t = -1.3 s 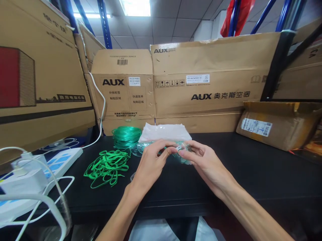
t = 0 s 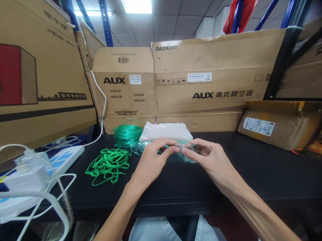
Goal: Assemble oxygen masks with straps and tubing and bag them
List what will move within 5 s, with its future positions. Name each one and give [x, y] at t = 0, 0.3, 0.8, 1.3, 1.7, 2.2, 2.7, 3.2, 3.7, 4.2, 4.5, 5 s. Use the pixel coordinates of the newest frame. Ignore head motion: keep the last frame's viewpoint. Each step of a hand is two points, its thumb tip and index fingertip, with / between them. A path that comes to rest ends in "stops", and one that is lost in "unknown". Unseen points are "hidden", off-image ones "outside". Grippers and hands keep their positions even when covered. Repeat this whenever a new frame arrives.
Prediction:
clear green oxygen mask: [188, 152] [188, 152] [185, 151] [181, 153] [181, 153] [181, 154] [180, 156] [180, 158] [181, 154] [181, 169] [179, 171] [179, 171]
small metal nose clip: [181, 148] [181, 150] [184, 145] [181, 150] [181, 150] [181, 153] [181, 155] [181, 159] [177, 148] [172, 166] stops
left hand: [178, 147]/[180, 147] [178, 148]/[179, 150] [184, 150]/[182, 144] [182, 153]/[179, 152] [182, 154]/[179, 154] [180, 153]/[180, 155] [180, 156]/[178, 158] [183, 159]/[179, 161] [178, 149]/[178, 155] [124, 154]/[124, 150] [124, 149]/[123, 148] [126, 149]/[125, 144]
right hand: [183, 150]/[182, 149] [183, 152]/[181, 152] [188, 145]/[184, 146] [181, 158]/[183, 153] [183, 155]/[185, 153] [182, 155]/[183, 155] [181, 157]/[183, 158] [181, 160]/[183, 162] [174, 162]/[177, 144] [181, 172]/[177, 158] [169, 160]/[167, 154] [131, 144]/[130, 149]

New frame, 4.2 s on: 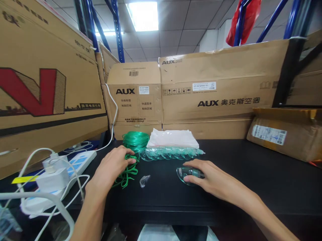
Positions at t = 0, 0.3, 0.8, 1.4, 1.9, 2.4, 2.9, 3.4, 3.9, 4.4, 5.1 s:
clear green oxygen mask: [188, 175] [187, 177] [187, 177] [187, 177] [187, 177] [217, 173] [222, 172] [222, 172] [217, 174] [198, 161] [194, 162]
small metal nose clip: [180, 173] [179, 172] [179, 172] [179, 172] [179, 172] [209, 171] [209, 171] [209, 171] [209, 171] hidden hidden
green elastic strap: hidden hidden [137, 150] [173, 144] [173, 166] [189, 169] [183, 174] [184, 174] [182, 174] [186, 175] [186, 176]
left hand: [133, 159]/[133, 156] [134, 154]/[133, 153] [136, 154]/[134, 149] [127, 155]/[130, 152] [157, 159]/[157, 158] [181, 176]/[185, 171] [174, 176]/[178, 173] [181, 170]/[183, 170] [185, 170]/[183, 172] [188, 172]/[189, 172] [191, 171]/[190, 172]
right hand: [188, 179]/[184, 165] [176, 166]/[174, 160] [140, 150]/[139, 155] [178, 135]/[179, 139] [185, 174]/[182, 161] [217, 174]/[209, 165] [184, 178]/[183, 178] [184, 170]/[179, 172] [213, 172]/[209, 161] [197, 158]/[192, 152] [193, 160]/[189, 157]

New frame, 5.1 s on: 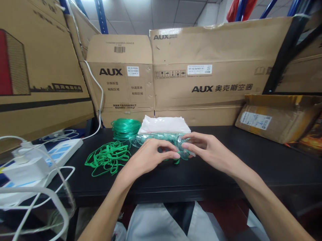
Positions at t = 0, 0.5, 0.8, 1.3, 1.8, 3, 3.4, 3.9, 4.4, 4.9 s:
clear green oxygen mask: [184, 147] [181, 145] [181, 146] [181, 146] [184, 149] [190, 150] [189, 154] [189, 150] [195, 151] [190, 149]
green elastic strap: [176, 161] [172, 159] [170, 159] [166, 163] [162, 166] [182, 173] [181, 176] [178, 176] [184, 181] [188, 176]
left hand: [181, 155]/[180, 157] [181, 152]/[180, 154] [180, 153]/[180, 153] [180, 150]/[179, 158] [181, 147]/[181, 163] [175, 143]/[171, 156] [177, 154]/[175, 163] [178, 145]/[178, 156] [175, 147]/[174, 155] [180, 144]/[184, 146]
right hand: [183, 145]/[180, 142] [184, 147]/[182, 143] [182, 152]/[180, 151] [184, 149]/[181, 154] [191, 140]/[190, 147] [189, 153]/[183, 145] [185, 155]/[185, 152] [191, 153]/[185, 146] [200, 156]/[185, 144] [193, 149]/[182, 136]

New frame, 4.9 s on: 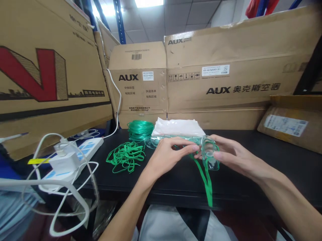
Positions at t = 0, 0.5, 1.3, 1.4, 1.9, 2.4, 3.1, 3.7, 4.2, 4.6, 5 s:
clear green oxygen mask: [210, 153] [206, 140] [204, 143] [204, 143] [203, 143] [200, 145] [201, 153] [201, 155] [200, 154] [199, 155] [197, 156]
green elastic strap: [206, 181] [202, 161] [195, 166] [196, 165] [193, 166] [189, 167] [178, 163] [186, 159] [189, 158] [188, 159] [199, 148]
left hand: [198, 147]/[201, 149] [193, 141]/[191, 141] [195, 144]/[194, 147] [194, 143]/[193, 146] [193, 143]/[192, 146] [191, 142]/[192, 146] [196, 147]/[196, 150] [196, 144]/[193, 156] [195, 147]/[194, 156] [193, 149]/[193, 158] [191, 151]/[192, 159]
right hand: [211, 153]/[199, 139] [209, 144]/[203, 131] [203, 149]/[207, 137] [203, 149]/[206, 137] [200, 154]/[205, 139] [198, 158]/[201, 142] [200, 146]/[199, 147] [198, 147]/[197, 151] [206, 140]/[205, 144] [208, 138]/[207, 141] [216, 132]/[215, 135]

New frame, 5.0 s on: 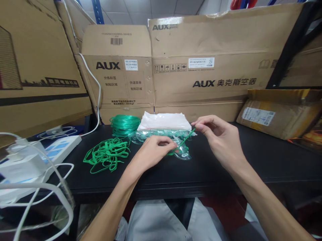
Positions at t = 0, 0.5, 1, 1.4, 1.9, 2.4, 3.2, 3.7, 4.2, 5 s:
clear green oxygen mask: [181, 149] [181, 154] [176, 147] [182, 139] [207, 129] [178, 154] [173, 156] [173, 155] [176, 152] [229, 130]
green elastic strap: [183, 141] [185, 144] [173, 140] [177, 141] [180, 138] [161, 149] [160, 146] [160, 146] [161, 146] [220, 136]
coil of green tubing: hidden hidden hidden hidden hidden hidden [127, 116] [124, 107] [119, 67] [174, 157]
left hand: [176, 144]/[176, 152] [179, 150]/[183, 154] [176, 137]/[176, 145] [185, 141]/[186, 136] [168, 145]/[165, 145] [137, 120]/[138, 122] [132, 115]/[130, 114] [123, 100]/[123, 103] [115, 49]/[121, 57] [187, 178]/[188, 168]
right hand: [199, 124]/[198, 127] [188, 131]/[187, 134] [186, 130]/[186, 122] [179, 136]/[177, 135] [201, 132]/[198, 127] [173, 163]/[169, 150] [168, 162]/[164, 148] [168, 162]/[164, 148] [170, 159]/[167, 148] [219, 132]/[218, 129]

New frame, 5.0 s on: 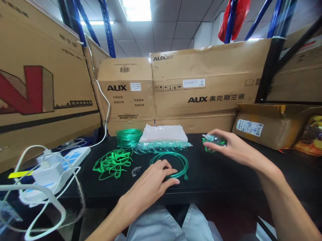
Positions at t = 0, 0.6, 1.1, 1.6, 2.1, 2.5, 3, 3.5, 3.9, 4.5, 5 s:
clear green oxygen mask: [214, 142] [197, 173] [191, 177] [188, 188] [194, 175] [189, 177] [189, 172] [189, 176] [187, 172] [189, 170] [191, 172]
green elastic strap: [207, 147] [187, 164] [185, 161] [183, 164] hidden hidden hidden [183, 160] [181, 160] [179, 160] [183, 160]
coil of green tubing: [170, 165] [169, 166] [166, 168] [165, 178] [167, 179] [169, 180] [173, 180] [176, 184] [176, 179] [171, 185] [173, 182]
left hand: [180, 184]/[181, 176] [156, 153]/[162, 152] [159, 156]/[157, 158] [160, 159]/[157, 160] [160, 161]/[157, 162] [161, 161]/[157, 162] [162, 161]/[158, 162] [162, 164]/[161, 166] [162, 161]/[165, 159] [165, 176]/[164, 176] [164, 176]/[165, 179]
right hand: [206, 143]/[207, 141] [192, 181]/[186, 176] [185, 183]/[180, 181] [183, 194]/[180, 194] [185, 185]/[184, 179] [187, 186]/[183, 184] [190, 178]/[181, 177] [188, 181]/[183, 182] [184, 178]/[181, 178] [183, 177]/[183, 176] [188, 182]/[184, 179]

